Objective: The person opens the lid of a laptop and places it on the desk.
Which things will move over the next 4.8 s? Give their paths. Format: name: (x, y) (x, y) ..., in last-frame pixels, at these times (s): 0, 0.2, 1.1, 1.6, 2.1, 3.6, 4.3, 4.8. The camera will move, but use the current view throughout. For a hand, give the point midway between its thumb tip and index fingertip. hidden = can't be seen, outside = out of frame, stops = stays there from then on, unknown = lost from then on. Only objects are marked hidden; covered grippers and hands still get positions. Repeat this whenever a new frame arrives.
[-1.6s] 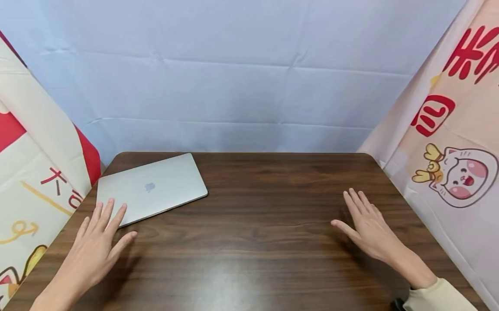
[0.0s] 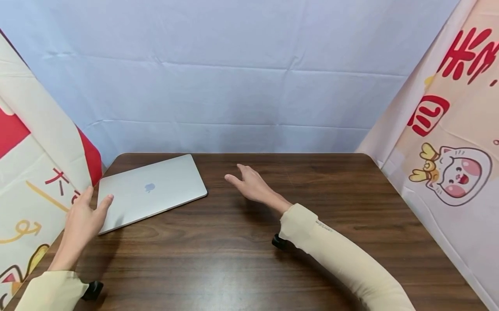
left hand: (105, 190) (105, 189) (101, 189) (105, 192) (110, 199) unknown
right hand: (238, 169) (230, 168) (205, 170) (200, 171) (197, 171) (204, 171) stops

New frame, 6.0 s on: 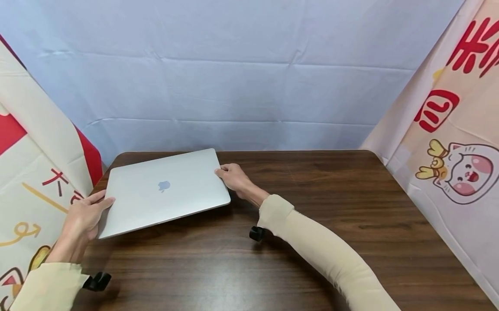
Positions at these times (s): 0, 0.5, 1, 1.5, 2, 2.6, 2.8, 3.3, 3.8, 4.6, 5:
silver MacBook laptop: (164, 188) (175, 187) (185, 185) (195, 187) (213, 190) (233, 197) (238, 201) (249, 209) (254, 215) (255, 224) (255, 228)
left hand: (116, 193) (126, 189) (136, 184) (146, 184) (163, 185) (183, 190) (189, 195) (199, 203) (205, 209) (206, 217) (207, 220)
right hand: (221, 169) (233, 170) (243, 169) (255, 172) (274, 177) (294, 185) (299, 190) (309, 197) (312, 205) (317, 220) (316, 224)

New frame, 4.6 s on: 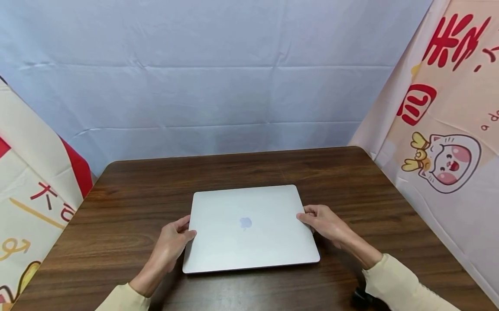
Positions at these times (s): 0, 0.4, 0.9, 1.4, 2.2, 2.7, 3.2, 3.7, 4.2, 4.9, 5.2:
left hand: (199, 222) (200, 226) (200, 229) (201, 230) (202, 231) (203, 237) (200, 237) (203, 245) (211, 253) (214, 260) (214, 261)
right hand: (308, 218) (307, 223) (309, 225) (307, 226) (305, 226) (306, 224) (303, 225) (296, 222) (281, 237) (264, 258) (262, 260)

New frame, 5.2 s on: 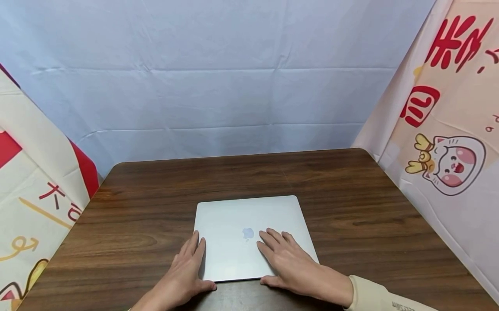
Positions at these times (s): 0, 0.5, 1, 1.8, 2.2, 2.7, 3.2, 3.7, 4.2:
left hand: (217, 261) (217, 261) (217, 261) (217, 261) (215, 259) (213, 258) (210, 254) (206, 254) (201, 256)

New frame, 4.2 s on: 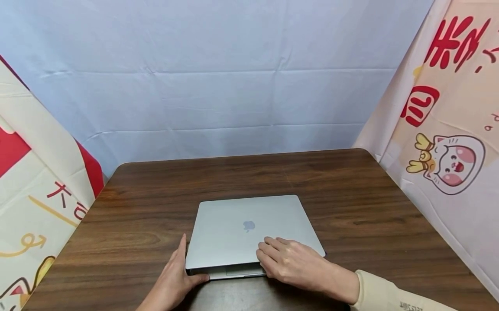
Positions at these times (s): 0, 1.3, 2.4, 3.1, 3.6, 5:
silver MacBook laptop: (250, 234) (251, 230) (250, 226) (250, 223) (250, 219) (250, 211)
right hand: (268, 255) (266, 214) (265, 187) (263, 180) (261, 168) (258, 150)

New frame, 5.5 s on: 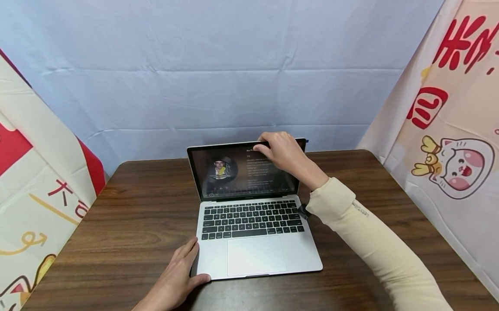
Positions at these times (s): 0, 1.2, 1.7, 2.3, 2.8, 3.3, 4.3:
right hand: (260, 147) (259, 141) (259, 140) (260, 139) (265, 141) (268, 136) (276, 134)

